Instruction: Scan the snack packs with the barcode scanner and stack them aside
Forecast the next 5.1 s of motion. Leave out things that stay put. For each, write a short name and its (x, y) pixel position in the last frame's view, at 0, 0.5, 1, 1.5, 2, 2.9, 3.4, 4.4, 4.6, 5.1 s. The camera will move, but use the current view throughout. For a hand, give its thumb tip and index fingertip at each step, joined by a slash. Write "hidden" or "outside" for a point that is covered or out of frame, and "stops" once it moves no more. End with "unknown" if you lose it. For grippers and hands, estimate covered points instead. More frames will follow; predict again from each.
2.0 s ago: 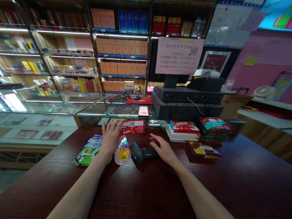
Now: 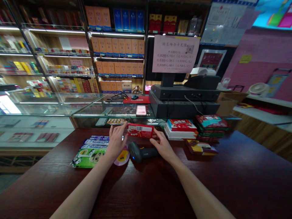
red snack pack: (140, 131) (141, 128) (144, 129) (145, 126) (148, 124) (181, 125) stops
left hand: (126, 134)/(128, 122) (127, 133)/(128, 123) (131, 133)/(130, 129) (131, 133)/(130, 133) (134, 130)/(134, 132) (169, 134)/(172, 133) (171, 135)/(176, 133) (172, 134)/(174, 123) stops
right hand: (151, 139)/(151, 128) (151, 138)/(152, 127) (157, 133)/(156, 131) (158, 133)/(158, 132) (162, 131)/(162, 129) (194, 133)/(192, 130) (197, 132)/(193, 128) (198, 134)/(195, 125) stops

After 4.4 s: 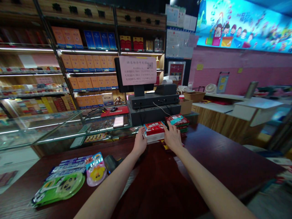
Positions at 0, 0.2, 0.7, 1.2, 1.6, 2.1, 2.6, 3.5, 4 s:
left hand: (146, 139)/(146, 128) (146, 139)/(146, 128) (146, 139)/(146, 127) (142, 140)/(144, 129) (132, 141)/(136, 132) (113, 143)/(117, 136) (98, 149)/(104, 141) (97, 156)/(98, 151) (98, 155)/(98, 150)
right hand: (167, 133)/(164, 126) (167, 134)/(163, 126) (167, 133)/(164, 125) (163, 135)/(159, 126) (153, 137)/(149, 129) (138, 141)/(134, 135) (128, 146)/(124, 141) (125, 150)/(121, 147) (125, 150)/(121, 147)

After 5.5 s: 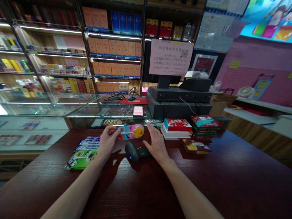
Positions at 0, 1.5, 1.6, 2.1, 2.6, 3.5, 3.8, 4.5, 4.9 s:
pink and blue pack with yellow lollipop: (130, 132) (138, 132) (138, 133) (136, 133) (135, 134) (136, 134) (136, 133) (122, 126) (119, 127)
left hand: (121, 129)/(116, 129) (125, 138)/(129, 128) (124, 137)/(129, 130) (121, 135)/(126, 132) (122, 133)/(124, 127) (128, 144)/(126, 123) (127, 142)/(126, 125) (115, 133)/(112, 121) (113, 133)/(112, 121)
right hand: (147, 139)/(148, 124) (144, 141)/(147, 126) (143, 141)/(147, 127) (146, 137)/(145, 127) (148, 137)/(145, 129) (151, 133)/(148, 130) (151, 133)/(148, 129) (142, 154)/(140, 138) (142, 162)/(138, 147)

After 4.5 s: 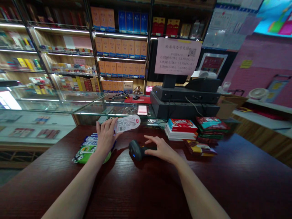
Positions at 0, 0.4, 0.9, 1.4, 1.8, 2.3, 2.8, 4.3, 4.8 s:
pink and blue pack with yellow lollipop: (126, 124) (124, 125) (124, 125) (125, 126) (126, 125) (131, 126) (137, 129) (140, 126) (143, 128)
left hand: (119, 130)/(117, 118) (117, 131)/(117, 119) (116, 130)/(117, 119) (117, 131)/(118, 120) (118, 131)/(117, 119) (123, 132)/(121, 119) (127, 134)/(127, 121) (129, 130)/(127, 120) (131, 132)/(132, 128)
right hand: (145, 152)/(144, 137) (146, 160)/(142, 146) (142, 157)/(139, 145) (141, 158)/(138, 147) (143, 159)/(138, 149) (142, 158)/(139, 144) (153, 134)/(152, 126) (156, 131)/(153, 127) (157, 130)/(157, 127)

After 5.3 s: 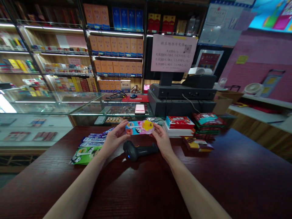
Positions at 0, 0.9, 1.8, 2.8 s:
pink and blue pack with yellow lollipop: (140, 127) (140, 129) (169, 137) (207, 153)
left hand: (129, 136)/(129, 122) (131, 139)/(129, 125) (158, 147)/(161, 133) (199, 166)/(199, 149)
right hand: (152, 130)/(152, 123) (151, 132)/(152, 124) (185, 138)/(182, 131) (225, 152)/(218, 147)

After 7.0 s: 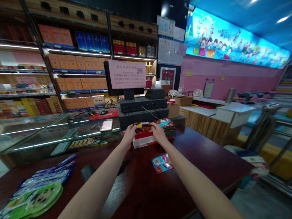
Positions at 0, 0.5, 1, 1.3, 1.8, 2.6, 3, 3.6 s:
green panda lollipop pack: (32, 201) (32, 201) (32, 201) (32, 201) (32, 201) (33, 203) (40, 199) (78, 171)
right hand: (152, 126)/(148, 123) (153, 130)/(148, 126) (155, 135)/(150, 129) (152, 141)/(146, 137) (135, 146)/(130, 143) (112, 154)/(106, 152) unknown

